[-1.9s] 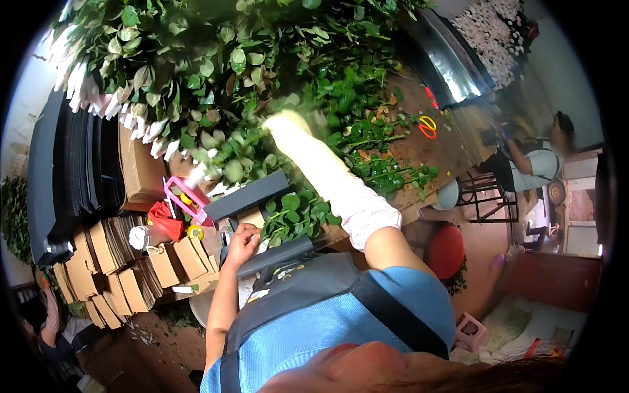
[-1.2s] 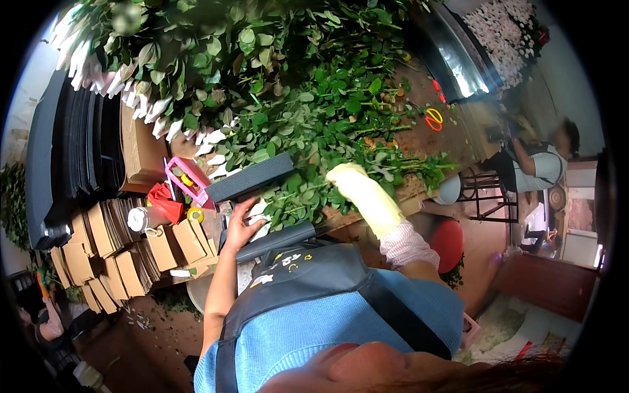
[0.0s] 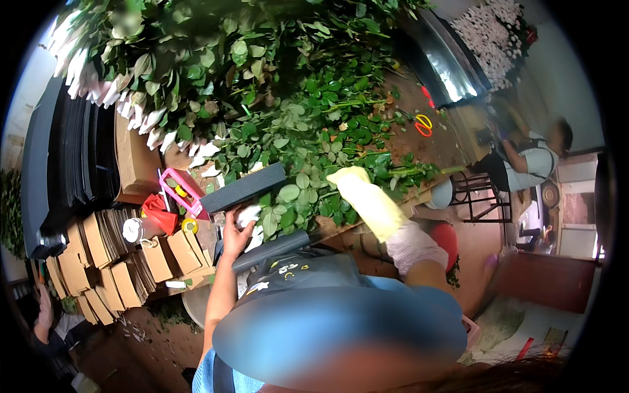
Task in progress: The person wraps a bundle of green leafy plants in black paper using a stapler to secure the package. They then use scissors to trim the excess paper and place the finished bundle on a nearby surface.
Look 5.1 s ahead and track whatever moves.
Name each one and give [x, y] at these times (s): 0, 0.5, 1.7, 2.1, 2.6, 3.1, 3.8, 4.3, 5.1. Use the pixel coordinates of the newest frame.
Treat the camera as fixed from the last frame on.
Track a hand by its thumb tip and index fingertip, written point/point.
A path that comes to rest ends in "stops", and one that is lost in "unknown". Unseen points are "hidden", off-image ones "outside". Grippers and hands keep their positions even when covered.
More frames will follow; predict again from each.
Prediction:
handful of leafy rose stems: hidden hidden hidden [193, 42] [268, 136] [268, 136] [268, 136] [268, 136] hidden
long-stemmed rose: hidden hidden hidden hidden hidden outside [293, 93] [251, 101] hidden
left hand: [253, 224]/[240, 206] [251, 226]/[251, 210] [254, 216]/[251, 210] [252, 214]/[249, 207] [251, 217]/[249, 210] [254, 214]/[252, 208] [253, 215]/[251, 209] [251, 216]/[249, 209] [258, 214]/[256, 206]
right hand: [329, 183]/[337, 185] [314, 173]/[320, 178] unknown

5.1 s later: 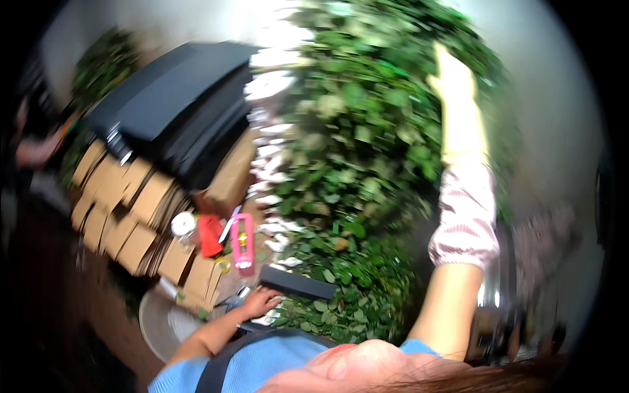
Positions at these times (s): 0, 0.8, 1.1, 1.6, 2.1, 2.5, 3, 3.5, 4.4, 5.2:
bundle of leafy roses: [326, 318] [326, 318] [326, 318] [326, 318] [326, 318] [326, 318] [326, 318] [323, 321] [326, 319] [311, 321]
handful of leafy rose stems: hidden [400, 24] [400, 61] [432, 103] [386, 206] [344, 249] stops
left hand: [280, 302]/[282, 296] [289, 299]/[292, 293] [284, 302]/[286, 295] [284, 300]/[285, 294] [280, 299]/[282, 293] [275, 298]/[277, 292] [273, 297]/[275, 291] [279, 302]/[278, 297] [275, 293]/[271, 293] [248, 287]/[241, 287]
right hand: [433, 75]/[439, 45] [465, 82]/[465, 58] [455, 108]/[459, 81] [490, 126]/[485, 93] [444, 224]/[442, 213] [365, 298]/[365, 288] [375, 240]/[376, 228] [360, 317]/[356, 306] [294, 302]/[302, 298] [291, 309]/[299, 303]

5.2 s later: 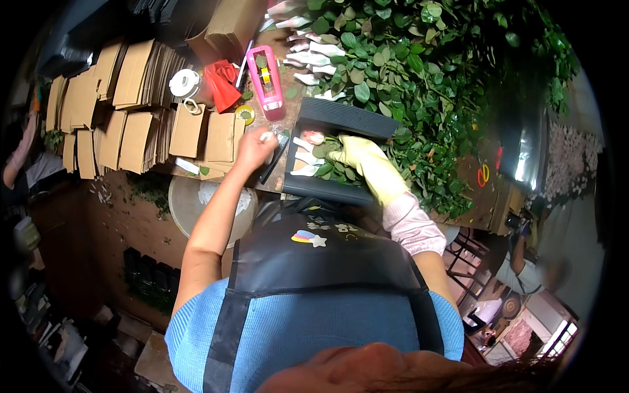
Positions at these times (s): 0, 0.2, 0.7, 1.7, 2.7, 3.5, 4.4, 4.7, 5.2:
left hand: [278, 134]/[269, 137] [299, 143]/[294, 141] [300, 158]/[292, 155] [296, 166]/[292, 171] [305, 168]/[295, 130] [306, 166]/[303, 142] [309, 154]/[305, 145] [308, 154]/[296, 131] [308, 146]/[300, 136]
right hand: [333, 151]/[340, 143] [327, 154]/[337, 139] [329, 164]/[338, 142] [323, 177]/[323, 171] [319, 173]/[320, 169] [321, 157]/[322, 147] [321, 145]/[325, 139] [314, 147]/[321, 144] [329, 142]/[320, 131]

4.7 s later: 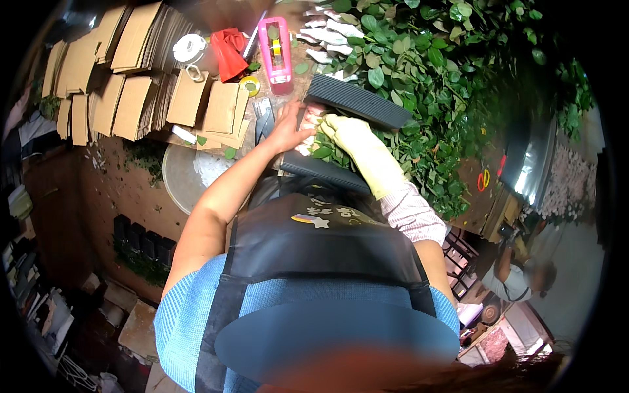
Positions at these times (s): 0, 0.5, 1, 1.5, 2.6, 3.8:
bundle of leafy roses: [362, 149] [365, 150] [368, 149] [429, 184] stops
black corrugated paper sheet: hidden hidden hidden hidden [430, 81] [348, 122]
left hand: [314, 132]/[306, 107] [315, 124]/[309, 113] [314, 123]/[308, 112] [262, 41]/[257, 36] [305, 134]/[288, 140] [332, 154]/[346, 123]
right hand: [321, 126]/[329, 124] [338, 124]/[332, 110] [324, 121]/[325, 118] [352, 141]/[348, 135] [372, 144]/[382, 152] [337, 109]/[344, 98]

